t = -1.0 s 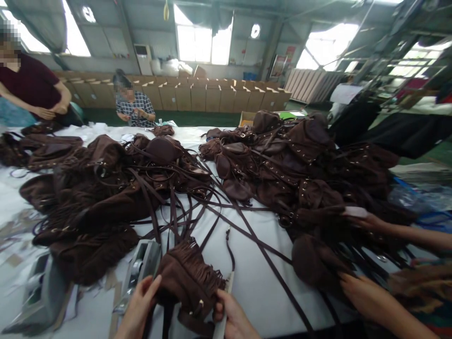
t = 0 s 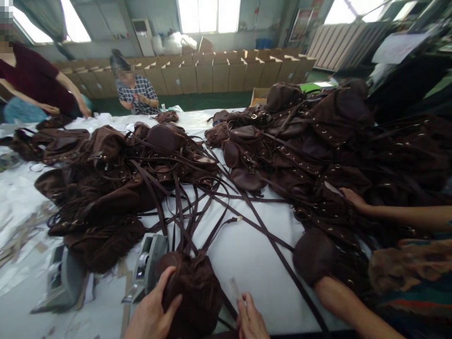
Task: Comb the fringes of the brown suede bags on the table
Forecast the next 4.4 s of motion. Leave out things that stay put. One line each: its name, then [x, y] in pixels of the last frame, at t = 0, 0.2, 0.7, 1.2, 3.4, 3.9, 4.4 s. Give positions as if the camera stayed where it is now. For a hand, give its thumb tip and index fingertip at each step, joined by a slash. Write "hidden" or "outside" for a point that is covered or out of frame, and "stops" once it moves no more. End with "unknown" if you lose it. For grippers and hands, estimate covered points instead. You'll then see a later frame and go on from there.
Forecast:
brown suede fringed bag: [192, 292] [194, 291] [197, 289] [197, 301] [186, 292] [187, 297] [200, 302]
translucent white comb: [236, 292] [240, 273] [193, 266] [262, 241] [216, 248] [195, 284] [256, 230]
left hand: [175, 292]/[174, 266] [178, 284]/[177, 270] [187, 279]/[186, 282] [180, 308]/[182, 309] [170, 268]/[177, 288] [191, 301]/[187, 317] [171, 294]/[173, 311]
right hand: [236, 296]/[231, 297] [240, 280]/[235, 276] [213, 286]/[202, 259] [263, 247]/[257, 237] [221, 251]/[217, 237] [217, 297]/[200, 276] [262, 238]/[255, 226]

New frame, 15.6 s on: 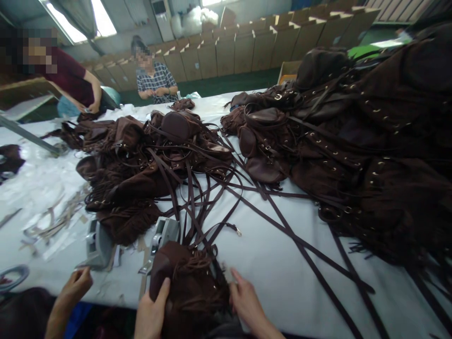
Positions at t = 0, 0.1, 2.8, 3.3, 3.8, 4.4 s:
brown suede fringed bag: [188, 287] hidden hidden hidden [195, 280] [203, 281]
translucent white comb: [230, 280] [240, 261] [230, 237] [226, 223] [225, 222] [223, 221]
right hand: [232, 280]/[225, 264] [236, 272]/[232, 254] [239, 250]/[233, 229] [243, 231]/[232, 217] unknown

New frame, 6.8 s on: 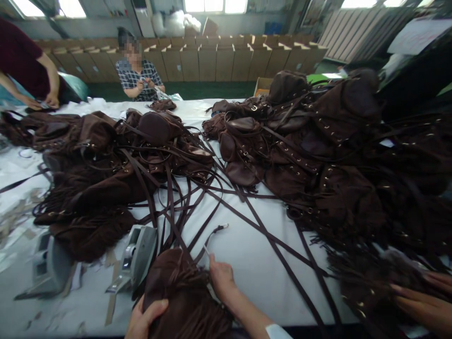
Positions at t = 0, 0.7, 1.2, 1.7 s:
brown suede fringed bag: [182, 297] [178, 292] [175, 291] [166, 289]
translucent white comb: [208, 252] [219, 273] [222, 275] [217, 269]
left hand: [163, 295]/[162, 285] [160, 289]/[160, 264] [161, 291]/[140, 275] [150, 300]/[127, 295]
right hand: [212, 268]/[212, 258] [227, 273]/[220, 264] [220, 280]/[220, 266] [215, 265]/[215, 269]

